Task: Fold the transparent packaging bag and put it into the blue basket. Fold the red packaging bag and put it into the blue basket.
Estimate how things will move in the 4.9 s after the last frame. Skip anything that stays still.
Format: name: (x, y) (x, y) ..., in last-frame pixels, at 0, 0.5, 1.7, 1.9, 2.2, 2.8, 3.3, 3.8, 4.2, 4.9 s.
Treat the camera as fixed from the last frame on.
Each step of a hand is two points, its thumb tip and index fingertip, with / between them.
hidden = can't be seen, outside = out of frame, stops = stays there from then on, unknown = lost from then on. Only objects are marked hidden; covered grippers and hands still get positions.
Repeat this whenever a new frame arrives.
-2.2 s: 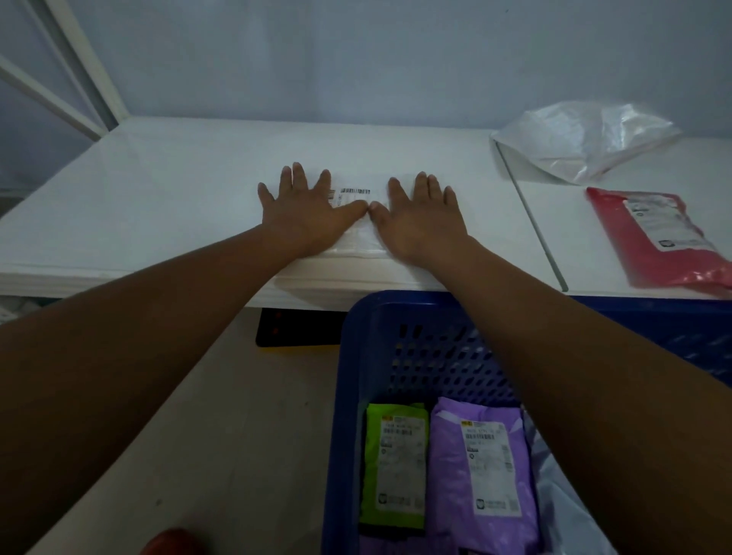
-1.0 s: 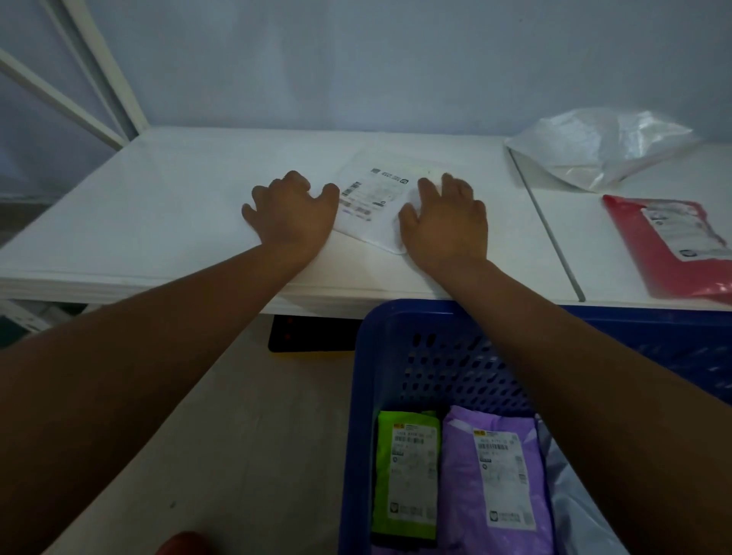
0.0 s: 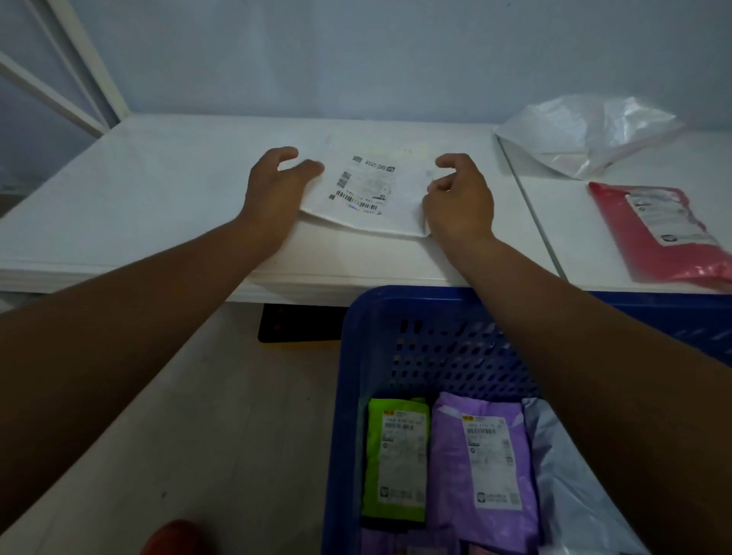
white translucent mailer with label: (369, 189) (372, 198) (639, 507) (646, 511) (597, 505) (607, 459) (602, 460) (599, 467) (595, 468) (610, 470)
left hand: (321, 163)/(308, 154) (328, 194)/(325, 186) (602, 529)/(575, 508) (595, 514)/(576, 503) (574, 458)/(571, 439) (567, 444)/(542, 382) (604, 485)/(558, 410) (602, 498)/(591, 435) (613, 527)/(578, 427) (686, 460)/(662, 405)
right hand: (441, 193)/(438, 161) (431, 192)/(436, 197) outside outside (724, 531)/outside (685, 486)/(689, 479) (681, 465)/(678, 416) (604, 493)/(589, 420) (611, 515)/(590, 420) (668, 420)/(654, 411)

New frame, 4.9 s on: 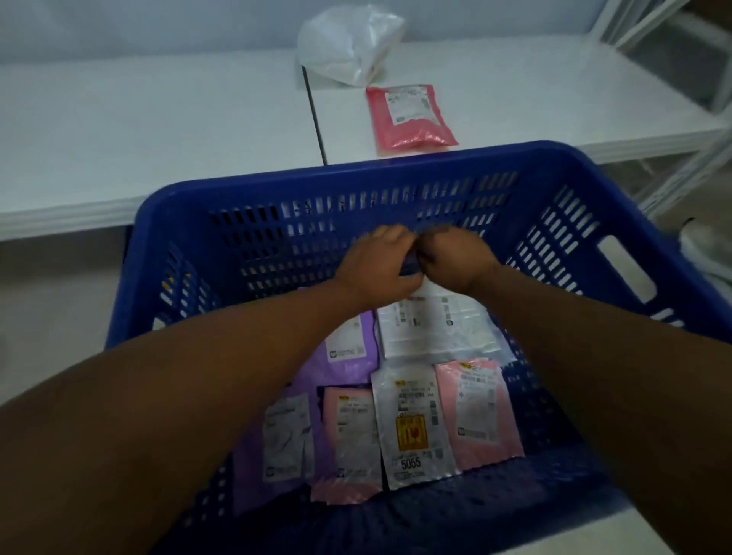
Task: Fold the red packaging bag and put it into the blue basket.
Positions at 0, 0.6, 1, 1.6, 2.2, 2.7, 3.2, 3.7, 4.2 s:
red mailer with label: (408, 117) (408, 117) (388, 106) (348, 103) (276, 142) (251, 149) (252, 148) (257, 152) (275, 152)
left hand: (421, 276)/(414, 247) (319, 123)/(319, 104) (328, 127)/(325, 139) (316, 113)/(310, 139) (238, 170)/(250, 84) (200, 169)/(229, 107) (214, 179)/(221, 92) (231, 121)/(230, 102) (241, 131)/(236, 106)
right hand: (420, 257)/(419, 256) (324, 109)/(313, 91) (369, 103)/(403, 82) (333, 96)/(353, 98) (273, 100)/(278, 85) (243, 161)/(254, 110) (223, 142)/(237, 99) (234, 112)/(248, 113) (251, 147)/(252, 115)

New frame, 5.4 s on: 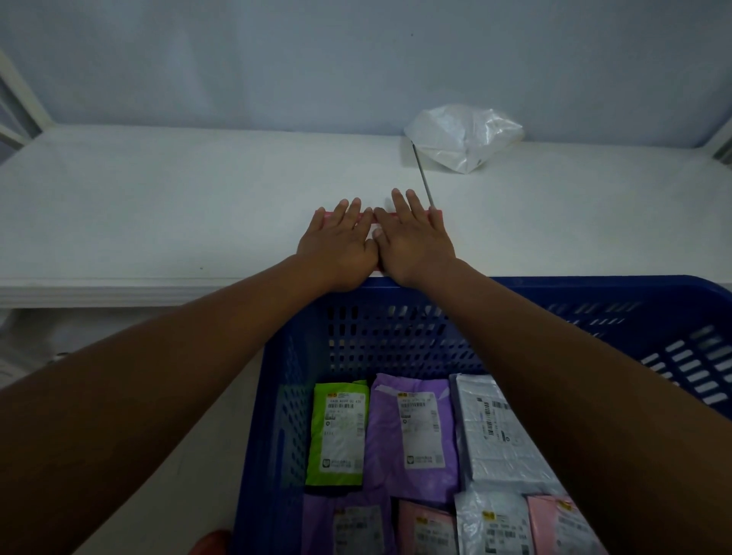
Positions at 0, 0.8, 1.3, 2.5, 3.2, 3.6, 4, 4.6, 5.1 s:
red mailer with label: (377, 238) (377, 241) (368, 231) (374, 215) (374, 226) (371, 225) stops
left hand: (373, 233)/(369, 204) (371, 234)/(366, 205) (370, 227)/(363, 205) (371, 226)/(361, 220) (368, 234)/(358, 226) (363, 223)/(359, 208) (367, 223)/(369, 199) (361, 222)/(360, 188) (356, 217)/(362, 184)
right hand: (379, 227)/(379, 204) (377, 229)/(376, 204) (379, 222)/(382, 230) (389, 222)/(401, 212) (387, 227)/(396, 227) (379, 221)/(393, 227) (372, 218)/(379, 195) (379, 215)/(393, 183) (379, 214)/(387, 184)

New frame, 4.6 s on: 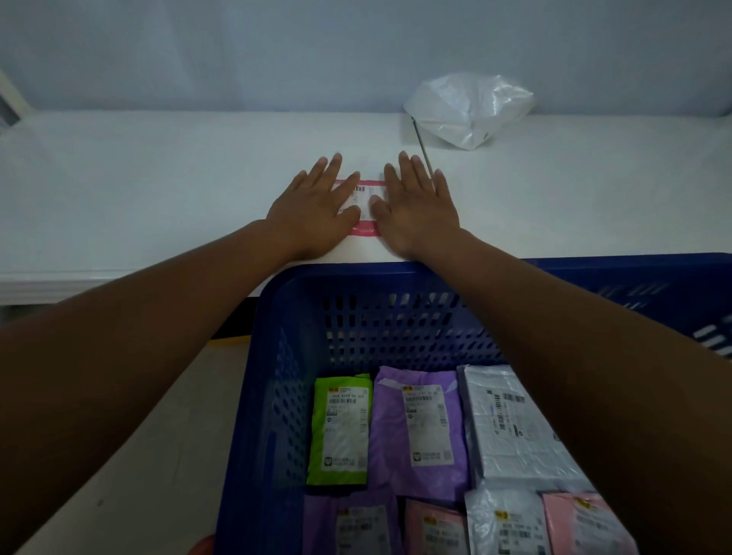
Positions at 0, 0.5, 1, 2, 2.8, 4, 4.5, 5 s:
red mailer with label: (365, 207) (364, 207) (369, 206) (368, 198) (367, 195) (368, 193) (378, 196) (370, 199)
left hand: (358, 204)/(355, 167) (352, 199)/(358, 162) (353, 201)/(346, 170) (354, 198)/(352, 175) (366, 203)/(362, 174) (363, 202)/(368, 183) (360, 194)/(363, 168) (352, 202)/(356, 181)
right hand: (377, 196)/(392, 161) (377, 194)/(386, 163) (395, 194)/(409, 173) (389, 196)/(393, 177) (388, 191)/(395, 165) (375, 198)/(378, 172) (378, 192)/(380, 173) (386, 192)/(396, 177)

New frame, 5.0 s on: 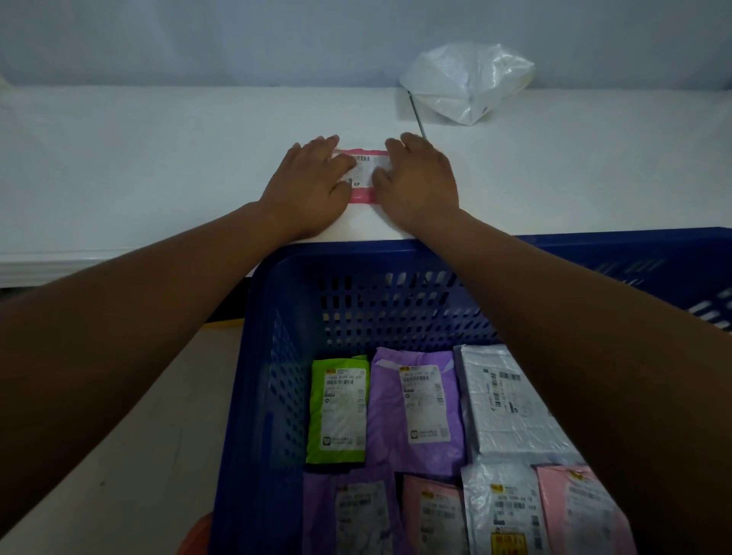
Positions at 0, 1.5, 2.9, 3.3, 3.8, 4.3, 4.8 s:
red mailer with label: (365, 176) (361, 167) (365, 165) (363, 162) (361, 158) (349, 151) (368, 121)
left hand: (346, 178)/(350, 158) (348, 180)/(341, 151) (347, 182)/(345, 153) (315, 181)/(333, 145) (305, 146)/(315, 134) (276, 128)/(284, 126) (314, 135)/(309, 128)
right hand: (382, 168)/(392, 153) (390, 168)/(403, 166) (383, 170)/(391, 153) (369, 174)/(379, 150) (396, 168)/(411, 154) (406, 176)/(390, 159) (405, 141)/(402, 139)

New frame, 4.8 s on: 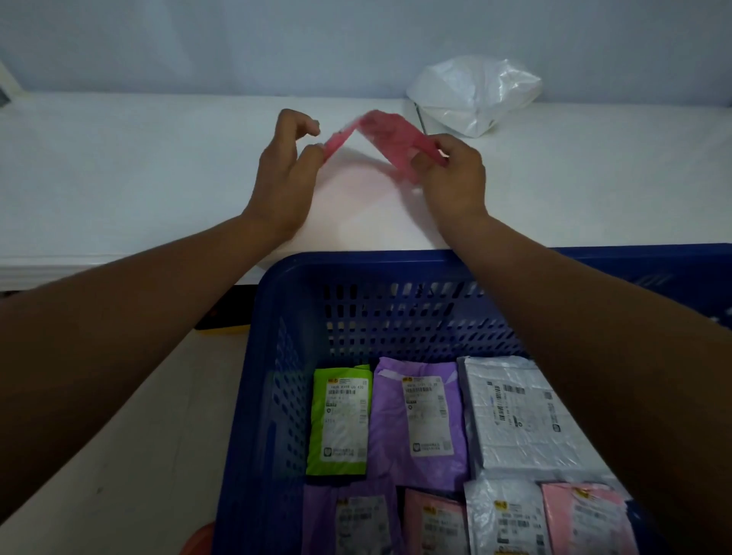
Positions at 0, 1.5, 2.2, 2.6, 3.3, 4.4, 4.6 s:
red mailer with label: (377, 133) (366, 191) stops
left hand: (323, 146)/(318, 138) (360, 189)/(363, 160) (363, 190)/(364, 162) (366, 191)/(376, 158) (366, 195)/(376, 168) stops
right hand: (413, 153)/(410, 151) (370, 188)/(376, 160) (371, 185)/(376, 155) (382, 176)/(391, 147) (380, 183)/(392, 159) (380, 178)/(391, 149) (378, 183)/(390, 158)

